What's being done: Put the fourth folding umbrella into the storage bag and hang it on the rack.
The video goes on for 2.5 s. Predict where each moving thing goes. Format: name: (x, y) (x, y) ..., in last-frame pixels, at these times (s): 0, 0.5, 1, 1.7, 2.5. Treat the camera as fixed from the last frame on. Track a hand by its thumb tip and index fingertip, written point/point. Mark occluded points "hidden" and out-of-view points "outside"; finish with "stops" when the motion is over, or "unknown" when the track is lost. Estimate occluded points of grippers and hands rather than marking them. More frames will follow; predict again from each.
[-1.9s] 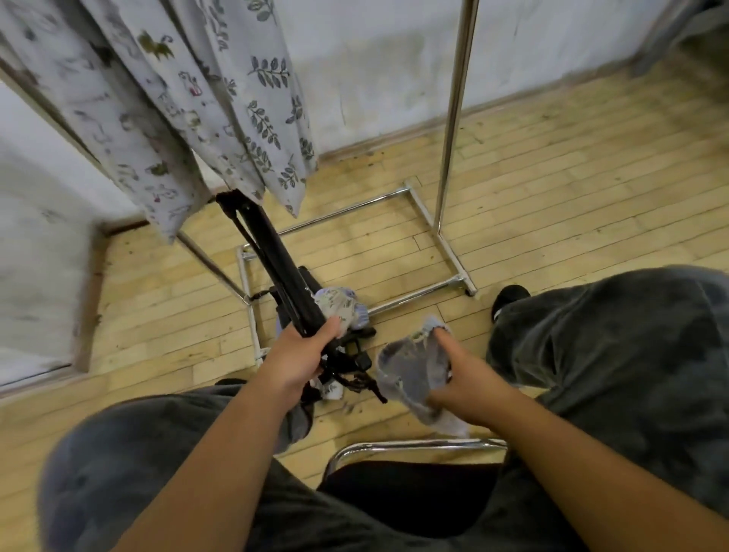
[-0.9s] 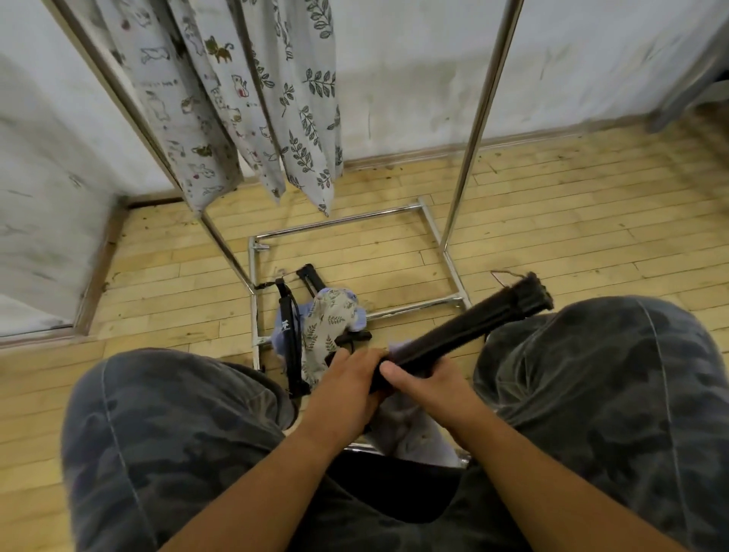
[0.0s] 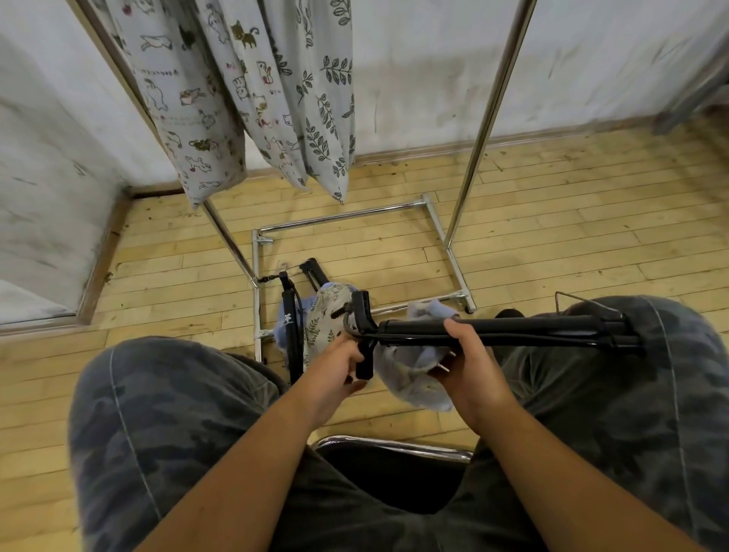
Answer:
black hand pump (umbrella-like tube): (496, 332) (499, 329) (487, 334) (466, 348) (433, 360)
blue floral drawstring bag: (415, 364) (413, 367) (402, 366) (383, 359) (364, 344)
left hand: (359, 362)/(374, 334) (357, 333)/(385, 339) (363, 339)/(365, 364) (342, 345)/(344, 327) (330, 327)/(329, 308)
right hand: (444, 324)/(428, 316) (447, 322)/(428, 315) (430, 332)/(425, 325) (407, 354)/(399, 328) (408, 366)/(399, 346)

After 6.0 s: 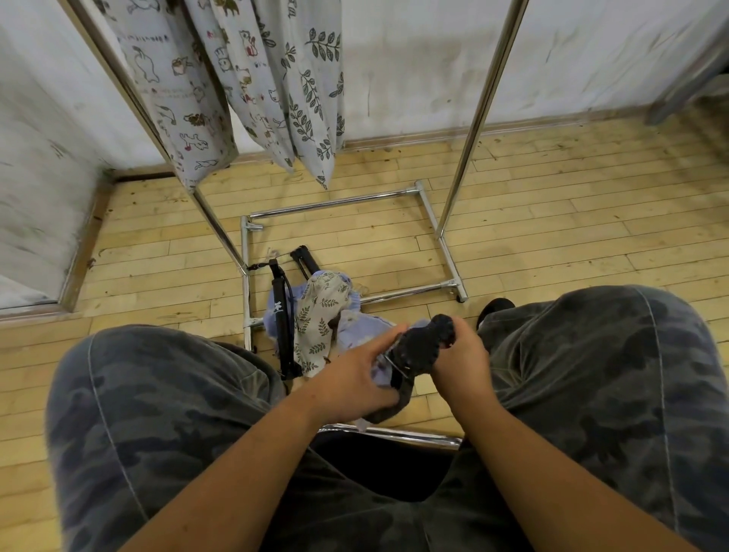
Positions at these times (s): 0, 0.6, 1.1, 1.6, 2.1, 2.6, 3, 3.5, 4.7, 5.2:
black hand pump (umbrella-like tube): (415, 351) (392, 346) (395, 346) (391, 320) (379, 336) (370, 344) (367, 356) (383, 346) (378, 325) (360, 371)
blue floral drawstring bag: (364, 347) (378, 364) (371, 372) (376, 380) (366, 371) (372, 377) (365, 380) (371, 366) (376, 357) (367, 344)
left hand: (402, 388)/(415, 332) (375, 360)/(383, 336) (346, 344)/(360, 321) (341, 348)/(347, 336) (344, 337)/(358, 313) (353, 319)/(378, 322) (367, 316)/(379, 319) (363, 320)/(370, 318) (330, 332)/(338, 329) (335, 331)/(340, 320)
right hand: (420, 342)/(425, 336) (414, 354)/(404, 304) (407, 356)/(398, 308) (418, 353)/(404, 321) (417, 352)/(407, 363) (390, 347)/(379, 339) (386, 349)/(376, 346) (416, 325)/(405, 323) (429, 325)/(413, 332) (412, 346)/(403, 355)

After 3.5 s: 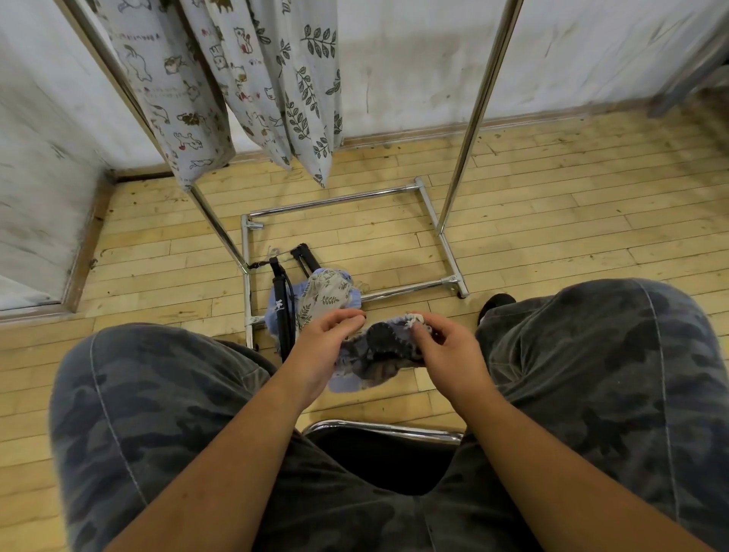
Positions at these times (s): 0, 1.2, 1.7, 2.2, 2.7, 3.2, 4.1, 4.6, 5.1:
black hand pump (umbrella-like tube): (383, 341) (378, 321) (361, 367) (387, 369) (388, 382) (390, 364) (370, 370) (373, 375) (357, 384)
blue floral drawstring bag: (371, 362) (376, 353) (367, 340) (389, 349) (387, 348) (386, 349) (374, 354) (389, 360) (374, 355)
left hand: (363, 316)/(370, 315) (331, 329)/(339, 326) (335, 328)/(340, 317) (375, 367)/(374, 307) (386, 363)/(380, 331) (381, 365)/(359, 327) (376, 362)/(372, 334) (376, 344)/(389, 344) (362, 333)/(382, 312)
right hand: (416, 321)/(405, 318) (428, 320)/(413, 328) (412, 342)/(404, 351) (438, 341)/(426, 338) (417, 330)/(406, 333) (414, 328)/(401, 325) (371, 360)/(354, 334) (374, 359)/(354, 341) (365, 382)/(385, 330)

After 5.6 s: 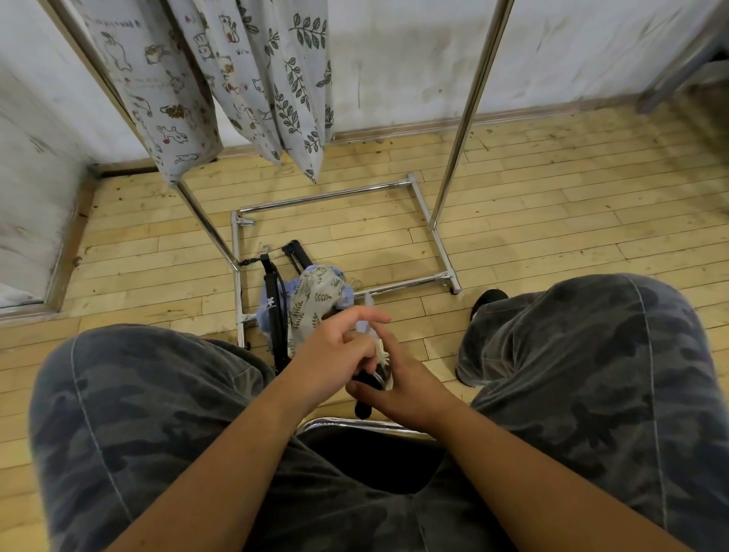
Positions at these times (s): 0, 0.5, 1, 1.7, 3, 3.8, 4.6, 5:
black hand pump (umbrella-like tube): (366, 389) (391, 347) (384, 371) (375, 373) (383, 364) (391, 358) (398, 356) (407, 320)
blue floral drawstring bag: (374, 341) (395, 322) (396, 347) (349, 331) (390, 332) (379, 364) (377, 376) (386, 344)
left hand: (368, 346)/(395, 318) (390, 353)/(400, 317) (381, 341)/(372, 355) (380, 340)/(365, 373) (380, 326)/(379, 346) (378, 338)/(394, 315) (384, 336)/(380, 342) (376, 301)/(380, 277)
right hand: (349, 383)/(366, 317) (377, 364)/(376, 347) (370, 366)/(379, 356) (361, 373)/(354, 365) (359, 368)/(359, 350) (382, 330)/(374, 332) (384, 321)/(372, 324) (381, 305)/(376, 320)

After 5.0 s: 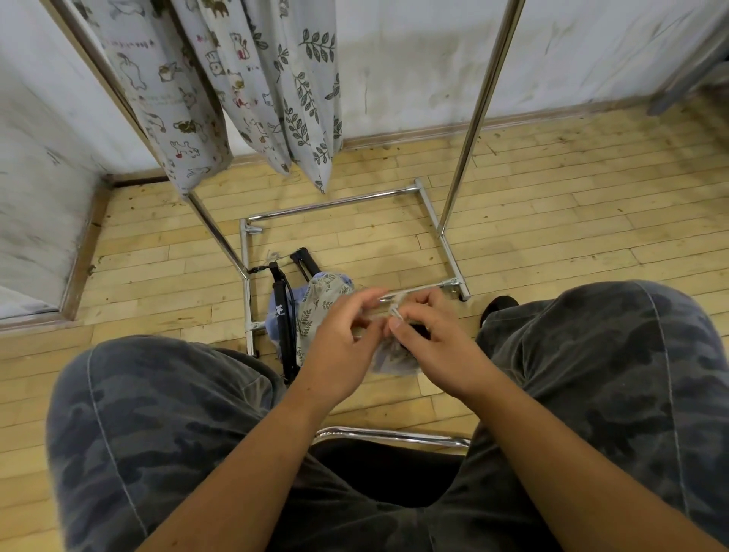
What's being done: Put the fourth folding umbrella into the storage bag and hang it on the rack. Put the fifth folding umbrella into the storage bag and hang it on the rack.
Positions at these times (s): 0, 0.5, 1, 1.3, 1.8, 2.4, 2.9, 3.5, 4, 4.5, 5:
black hand pump (umbrella-like tube): (417, 332) (421, 248) (431, 0) outside outside outside outside hidden hidden hidden hidden
blue floral drawstring bag: (395, 355) (382, 313) (401, 198) (394, 101) (369, 17) (370, 51) (355, 59) (299, 159) stops
left hand: (386, 314)/(390, 290) (404, 208)/(420, 177) outside outside outside outside (366, 142)/(365, 143) (345, 272)/(348, 272) (337, 290)/(320, 282) (341, 304)/(318, 291) (333, 283)/(325, 298)
right hand: (390, 318)/(385, 334) (402, 200)/(406, 231) outside outside outside outside (390, 158)/(392, 150) (425, 275)/(425, 275) (425, 310)/(426, 310) (427, 315)/(430, 315) (405, 302)/(408, 299)

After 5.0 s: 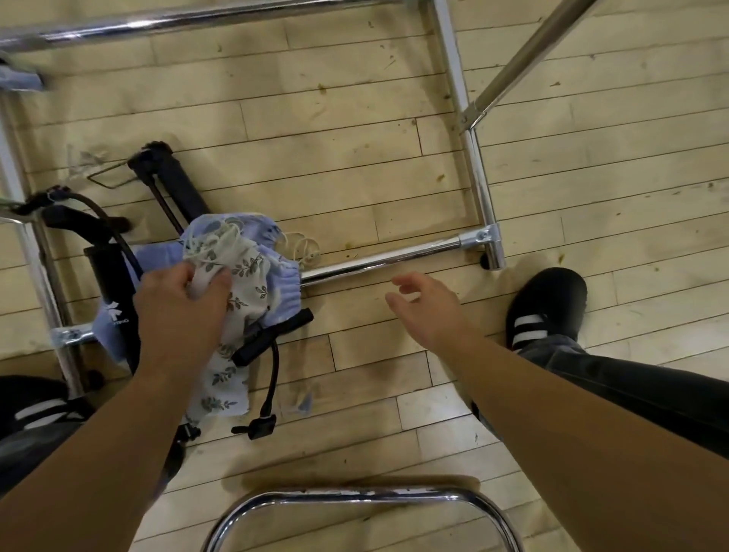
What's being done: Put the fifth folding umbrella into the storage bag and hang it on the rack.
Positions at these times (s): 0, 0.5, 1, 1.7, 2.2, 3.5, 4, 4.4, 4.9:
white leaf-print drawstring bag: (226, 305) (245, 301) (249, 298) (247, 296) (249, 304) outside outside outside outside
left hand: (230, 264)/(214, 296) (282, 280)/(264, 263) (282, 277)/(268, 263) (283, 277)/(273, 263) (271, 293)/(263, 274) outside outside outside (153, 483)/(163, 437)
right hand: (390, 289)/(394, 274) (465, 270)/(472, 248) (447, 286)/(467, 250) (439, 263)/(445, 264) (412, 310)/(405, 310) outside outside outside outside

